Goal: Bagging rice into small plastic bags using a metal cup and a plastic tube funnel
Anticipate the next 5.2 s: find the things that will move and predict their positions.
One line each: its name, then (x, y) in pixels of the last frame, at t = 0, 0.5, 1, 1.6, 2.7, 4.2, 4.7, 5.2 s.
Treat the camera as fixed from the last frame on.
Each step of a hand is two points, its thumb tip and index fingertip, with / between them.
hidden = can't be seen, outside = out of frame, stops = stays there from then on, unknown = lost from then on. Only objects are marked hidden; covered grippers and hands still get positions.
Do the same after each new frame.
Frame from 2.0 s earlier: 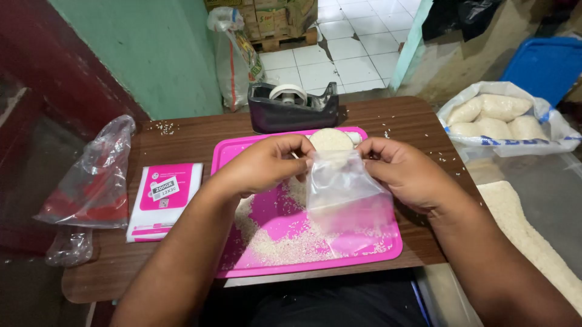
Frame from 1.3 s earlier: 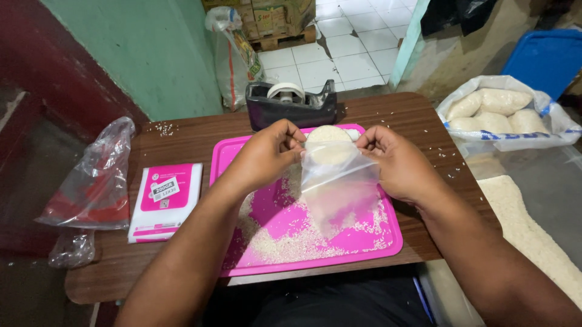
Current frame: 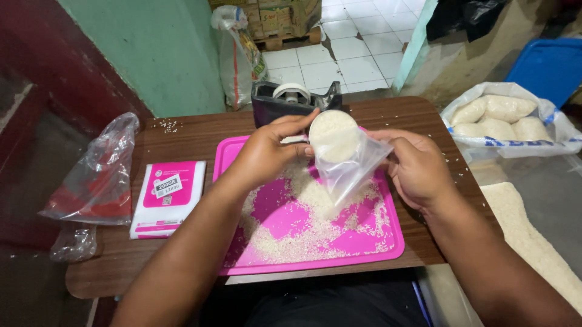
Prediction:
small clear plastic bag: (350, 173) (349, 172) (349, 170) (351, 167) (349, 156) (379, 176) (365, 167) (341, 156)
metal cup: (334, 137) (334, 131) (335, 129) (333, 116) (353, 88) (333, 147) (325, 182) (325, 182)
left hand: (316, 151)/(315, 111) (319, 147)/(319, 107) (320, 147)/(321, 106) (318, 144)/(323, 108) (308, 130)/(358, 118) (324, 162)/(314, 150) (331, 217)/(352, 151) (325, 136)/(324, 133)
right hand: (385, 144)/(370, 131) (388, 142)/(370, 127) (385, 147)/(366, 123) (389, 153)/(371, 122) (385, 157)/(370, 118) (437, 143)/(422, 146) (403, 135)/(405, 126) (397, 104)/(394, 95)

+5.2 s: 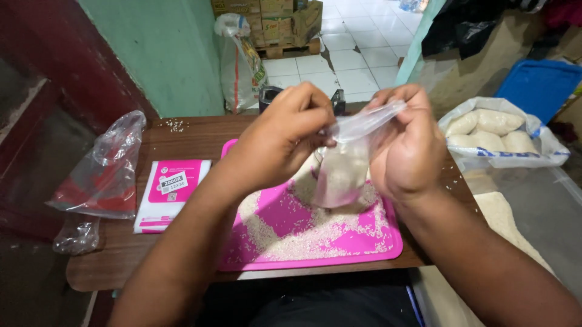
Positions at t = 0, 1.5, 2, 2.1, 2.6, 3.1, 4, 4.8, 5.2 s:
small clear plastic bag: (346, 159) (301, 178) (303, 180) (305, 181) (304, 175) (297, 172) (293, 155) (263, 98) (266, 101)
left hand: (333, 140)/(332, 137) (295, 130)/(285, 135) (291, 124)/(281, 121) (294, 118)/(267, 113) (271, 119)/(260, 123) (272, 116)/(263, 114) (299, 165)/(311, 164) (284, 100)/(295, 104) (283, 108)/(293, 113)
right hand: (399, 113)/(397, 105) (342, 122)/(334, 130) (352, 124)/(345, 126) (352, 120)/(344, 125) (351, 115)/(343, 124) (305, 113)/(326, 112) (379, 125)/(380, 132) (318, 200)/(317, 183) (302, 194)/(309, 184)

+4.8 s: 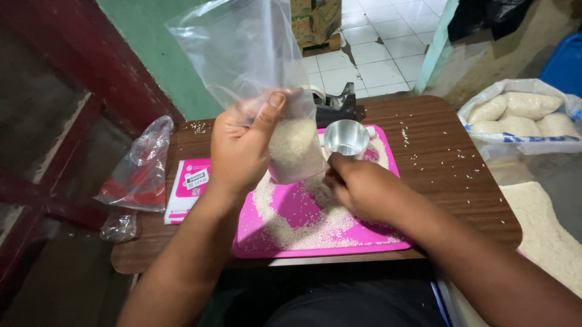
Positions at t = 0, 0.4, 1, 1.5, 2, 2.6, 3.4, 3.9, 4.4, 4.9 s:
small clear plastic bag: (271, 91) (273, 94) (274, 92) (270, 89) (286, 87) (273, 86) (255, 88) (257, 91) (294, 93) (317, 109)
left hand: (285, 90)/(296, 93) (286, 98)/(296, 102) (287, 89)/(300, 93) (275, 80)/(287, 82) (289, 80)/(302, 73) (278, 85)/(295, 80) (254, 82)/(273, 79) (259, 88)/(269, 72) (299, 99)/(312, 89) (324, 125)/(341, 115)
right hand: (331, 188)/(330, 172) (313, 181)/(322, 173) (334, 159)/(324, 176) (313, 179)/(315, 171) (291, 186)/(293, 187) (295, 201)/(291, 183) (307, 188)/(306, 166) (307, 190)/(300, 185) (302, 195)/(317, 155) (305, 208)/(313, 161)

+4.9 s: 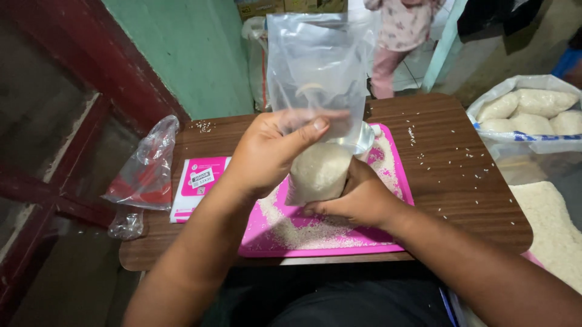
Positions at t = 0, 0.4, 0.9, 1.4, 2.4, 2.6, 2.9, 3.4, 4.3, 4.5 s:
small clear plastic bag: (320, 109) (326, 109) (316, 116) (305, 119) (306, 148) (307, 153) (312, 167) (313, 177) (305, 162) (311, 179)
left hand: (326, 125)/(344, 116) (310, 119)/(328, 121) (278, 86)/(281, 76) (225, 27)/(198, 5) (344, 83)/(291, 71) (355, 85)/(316, 75) (367, 112)/(337, 99) (361, 140)/(336, 118) (289, 183)/(289, 176) (282, 176)/(285, 174)
right hand: (307, 209)/(316, 161) (314, 208)/(323, 152) (310, 210)/(320, 157) (311, 208)/(318, 153) (312, 216)/(310, 158) (313, 216)/(309, 164) (309, 218)/(306, 167) (303, 216)/(299, 171) (323, 179)/(321, 165) (334, 159)/(329, 159)

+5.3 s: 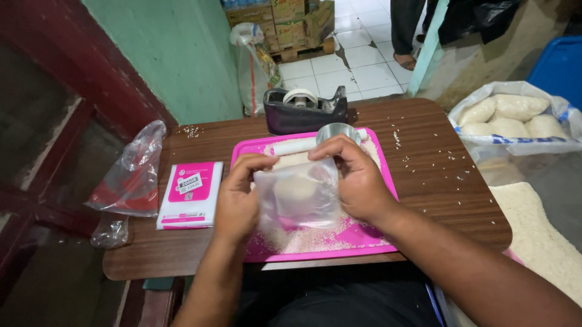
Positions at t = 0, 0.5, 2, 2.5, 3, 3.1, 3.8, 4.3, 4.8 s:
small clear plastic bag: (298, 193) (288, 163) (297, 184) (298, 185) (299, 185) (301, 184) (297, 186) (300, 176) (296, 184)
left hand: (276, 174)/(275, 159) (262, 156)/(272, 162) (278, 185)/(277, 183) (261, 182)/(267, 185) (273, 190)/(273, 194) (270, 188)/(272, 192) (263, 175)/(268, 175) (270, 173)/(271, 170) (265, 168)/(266, 165)
right hand: (309, 171)/(313, 155) (313, 149)/(310, 148) (319, 177)/(320, 172) (323, 177)/(323, 171) (332, 173)/(329, 167) (338, 173)/(335, 167) (324, 176)/(323, 166) (325, 170)/(332, 157) (323, 170)/(325, 164)

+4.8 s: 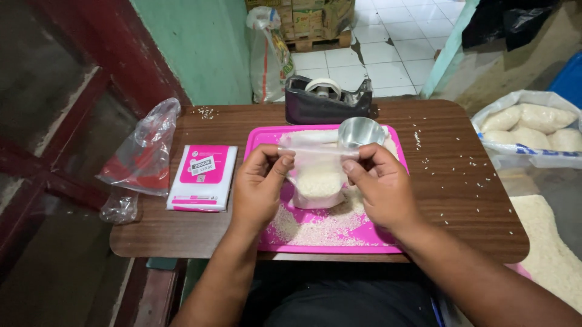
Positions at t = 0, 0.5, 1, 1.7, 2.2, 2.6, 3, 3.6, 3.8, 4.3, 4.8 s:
left hand: (289, 156)/(290, 152) (303, 177)/(300, 164) (291, 166)/(288, 160) (295, 165)/(299, 168) (289, 162)/(292, 171) (294, 164)/(292, 167) (293, 163)/(294, 170) (293, 155)/(291, 164) (291, 152)/(286, 163) (299, 160)/(296, 160) (296, 163)/(296, 169)
right hand: (347, 163)/(349, 158) (346, 168)/(345, 160) (345, 167)/(346, 161) (349, 159)/(343, 172) (345, 162)/(341, 170) (344, 163)/(344, 166) (340, 162)/(343, 166) (342, 163)/(347, 168) (345, 163)/(348, 168) (346, 159)/(346, 165) (351, 169)/(352, 177)

